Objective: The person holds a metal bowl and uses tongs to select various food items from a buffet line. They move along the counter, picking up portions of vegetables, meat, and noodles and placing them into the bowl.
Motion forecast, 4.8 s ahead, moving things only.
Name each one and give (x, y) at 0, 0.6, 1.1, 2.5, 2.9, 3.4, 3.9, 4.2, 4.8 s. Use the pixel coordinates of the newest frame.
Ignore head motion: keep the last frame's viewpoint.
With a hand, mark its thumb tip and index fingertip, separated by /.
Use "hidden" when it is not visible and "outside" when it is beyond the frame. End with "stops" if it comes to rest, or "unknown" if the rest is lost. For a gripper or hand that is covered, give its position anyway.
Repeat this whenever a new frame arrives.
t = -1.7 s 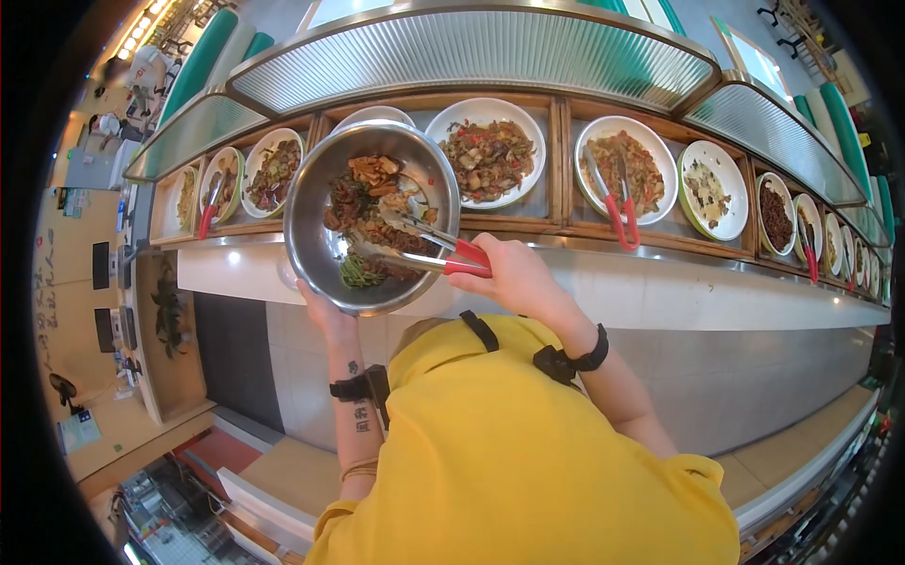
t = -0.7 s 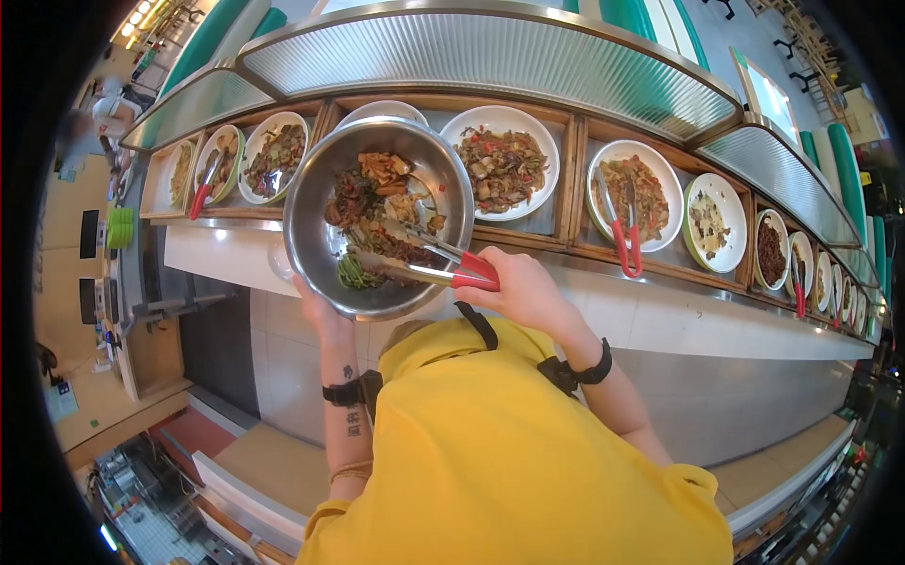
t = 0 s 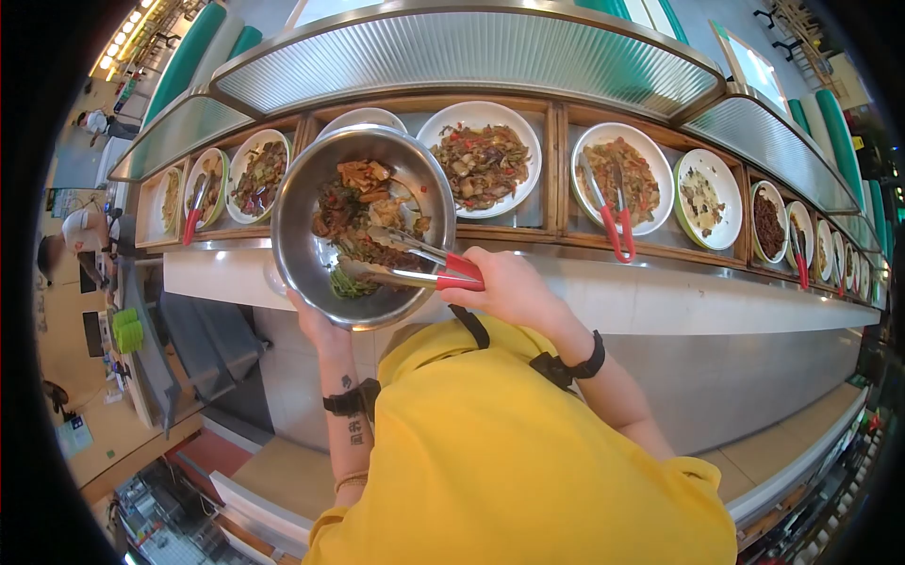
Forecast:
red-handled metal tongs: (420, 267) (423, 266) (423, 265) (422, 265) (421, 266) (451, 209) (403, 223) (404, 217) (402, 166)
right hand: (449, 296)/(471, 273) (449, 294)/(472, 271) (449, 294)/(471, 270) (448, 295)/(470, 271) (447, 298)/(467, 268) (484, 242)/(495, 198) (437, 214)/(430, 215) (430, 212)/(427, 213) (433, 194)/(450, 167)

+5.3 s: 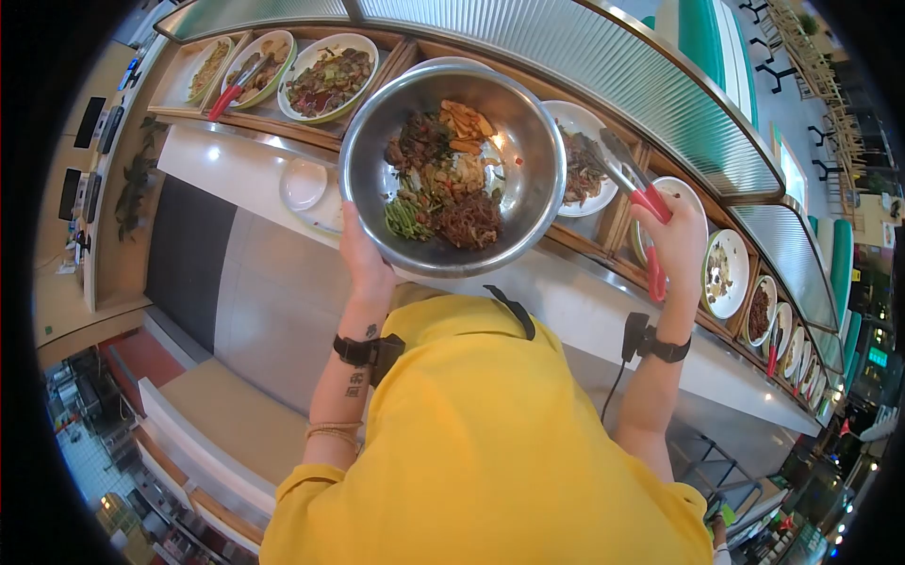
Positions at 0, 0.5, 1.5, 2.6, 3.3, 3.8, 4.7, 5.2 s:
red-handled metal tongs: (631, 178) (597, 195) (602, 213) (601, 213) (595, 215) stops
left hand: (346, 204)/(366, 192) (345, 204)/(363, 193) (346, 202)/(369, 192) (345, 205)/(368, 194) (345, 205)/(368, 193) (345, 205)/(368, 194) (341, 207)/(368, 194) (371, 211)/(371, 192)
right hand: (636, 209)/(652, 201) (608, 225)/(616, 224) (608, 242)/(605, 240) (610, 240)/(610, 259) (625, 250)/(609, 267) (619, 243)/(600, 252) (615, 244)/(602, 254) (608, 247)/(605, 262)

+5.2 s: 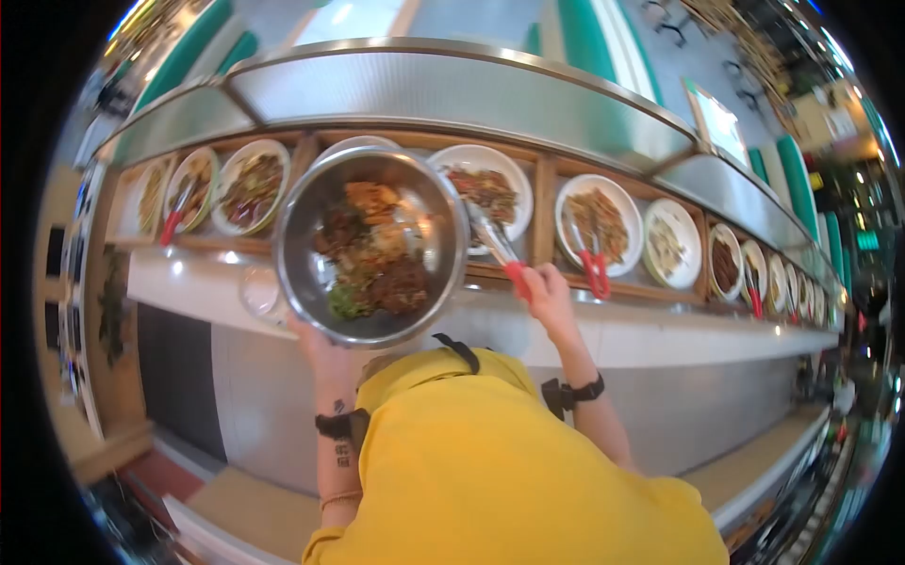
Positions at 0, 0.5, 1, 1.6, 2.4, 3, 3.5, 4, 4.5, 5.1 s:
red-handled metal tongs: (498, 244) (510, 251) (506, 251) (512, 250) (515, 253) (517, 251) (514, 254) (510, 252) stops
right hand: (525, 268)/(529, 282) (532, 275)/(536, 289) (536, 271)/(534, 284) (535, 279)/(539, 290) stops

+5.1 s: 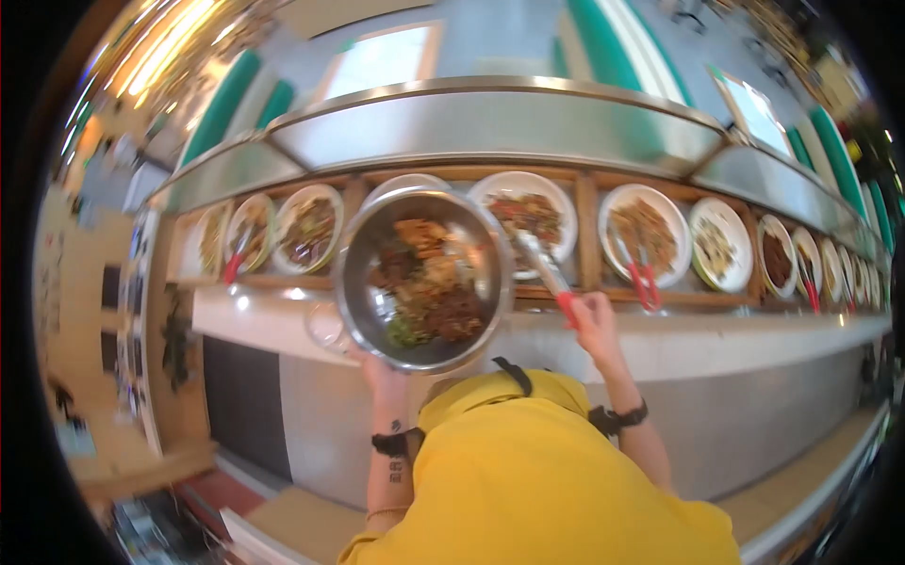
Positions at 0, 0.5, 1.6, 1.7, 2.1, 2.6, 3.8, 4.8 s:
stainless steel bowl: (423, 278) (425, 278) (437, 279) (439, 281) (448, 281) (459, 289) (473, 284) (470, 285)
red-handled metal tongs: (549, 275) (546, 273) (596, 271) (599, 283) (598, 296) (613, 275) (611, 310) (611, 296)
left hand: (374, 335)/(362, 324) (355, 340)/(372, 324) (372, 314)/(394, 327) (376, 312)/(396, 331) (379, 313)/(405, 313) (378, 326)/(402, 315) (393, 330)/(408, 315) (397, 327)/(413, 310)
right hand: (572, 299)/(578, 304) (566, 302)/(567, 302) (596, 313)/(594, 316) (603, 317)/(598, 324) (597, 338)/(596, 340) (615, 315)/(618, 306) (614, 344)/(624, 331) (618, 330)/(622, 318)

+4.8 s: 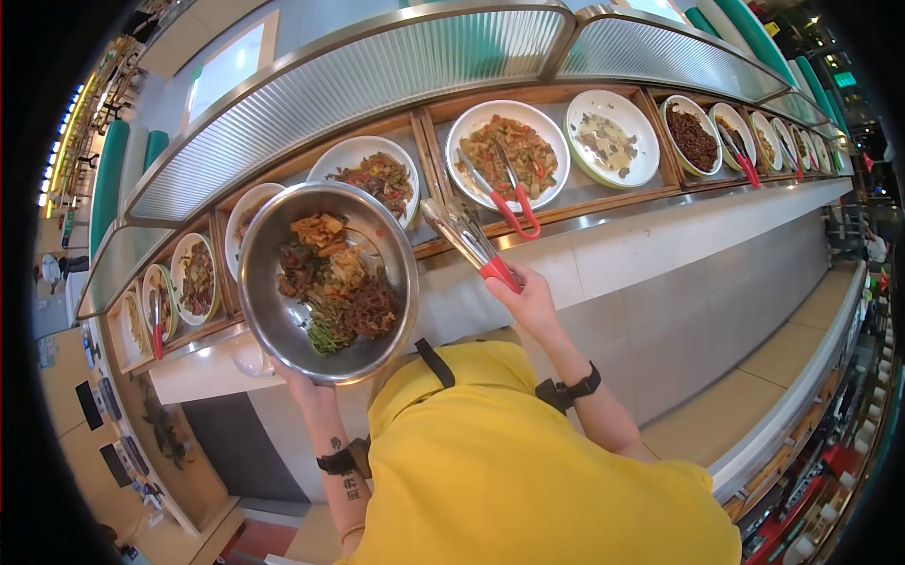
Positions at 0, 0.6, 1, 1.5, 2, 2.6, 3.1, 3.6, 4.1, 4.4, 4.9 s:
stainless steel bowl: (327, 282) (342, 277) (346, 274) (349, 272) (353, 267) (346, 268) (337, 272) (337, 273) (341, 271) (345, 269) (354, 265)
red-handled metal tongs: (471, 244) (505, 228) (544, 225) (524, 246) (497, 194) (369, 257) (365, 262) (382, 253) (400, 193) (480, 158) (509, 163)
clump of stir-fried cabbage: hidden hidden hidden hidden (367, 256) (355, 257) (334, 260) (339, 251) (341, 200) (413, 148) (467, 144)
left hand: (272, 354)/(284, 329) (296, 344)/(299, 328) (283, 350)/(299, 326) (283, 346)/(302, 324) (286, 348)/(301, 323) (287, 351)/(305, 329) (285, 349)/(304, 327) (285, 349)/(304, 327) (281, 347)/(301, 326) (284, 349)/(300, 326) (290, 350)/(304, 327)
right hand: (488, 283)/(496, 264) (532, 270)/(529, 255) (558, 274)/(551, 257) (537, 304)/(541, 275) (529, 249)/(529, 206) (398, 274)/(416, 251) (392, 276)/(404, 263) (408, 267)/(420, 250) (455, 220)/(463, 213) (523, 181)/(528, 182) (531, 190)/(549, 182)

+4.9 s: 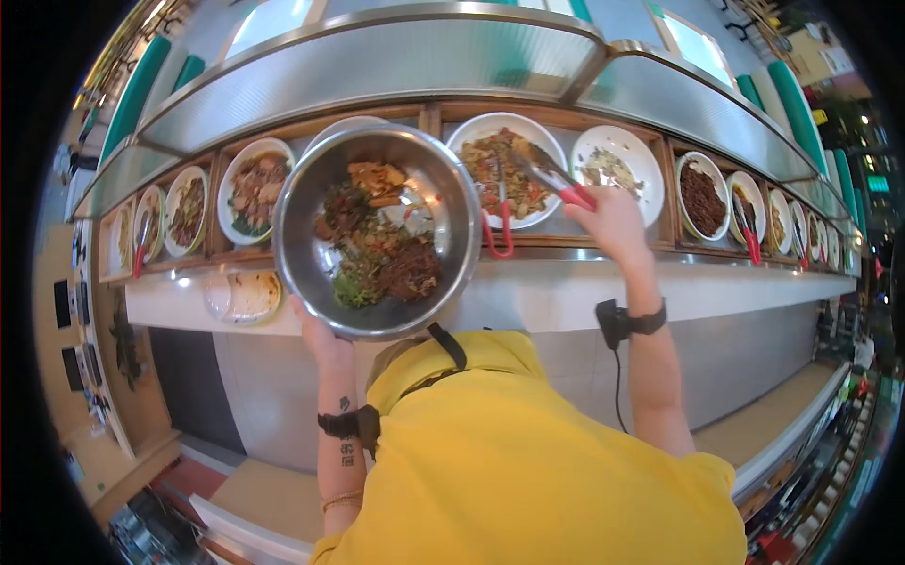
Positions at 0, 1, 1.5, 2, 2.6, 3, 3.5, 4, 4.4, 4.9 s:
stainless steel bowl: (378, 230) (379, 228) (380, 235) (389, 224) (393, 223) (418, 224) (407, 223) (420, 224) (485, 215) (644, 251)
red-handled metal tongs: (554, 178) (542, 213) (538, 199) (524, 215) (554, 222) (577, 218) (587, 228) (628, 268) (682, 312) (741, 331)
left hand: (294, 297)/(311, 277) (293, 296)/(312, 276) (293, 297)/(314, 278) (313, 297)/(315, 272) (308, 285)/(322, 264) (329, 276)/(350, 265) (344, 268)/(364, 267) (356, 284)/(360, 277) (408, 295)/(407, 280) (599, 315)/(591, 299)
right hand: (568, 208)/(584, 205) (547, 247)/(567, 226) (545, 234)/(566, 213) (541, 235)/(555, 223) (568, 256)/(582, 242) (581, 258)/(593, 242) (585, 265)/(600, 251) (622, 303)/(638, 294) (672, 340)/(683, 330) (735, 358)/(738, 348)

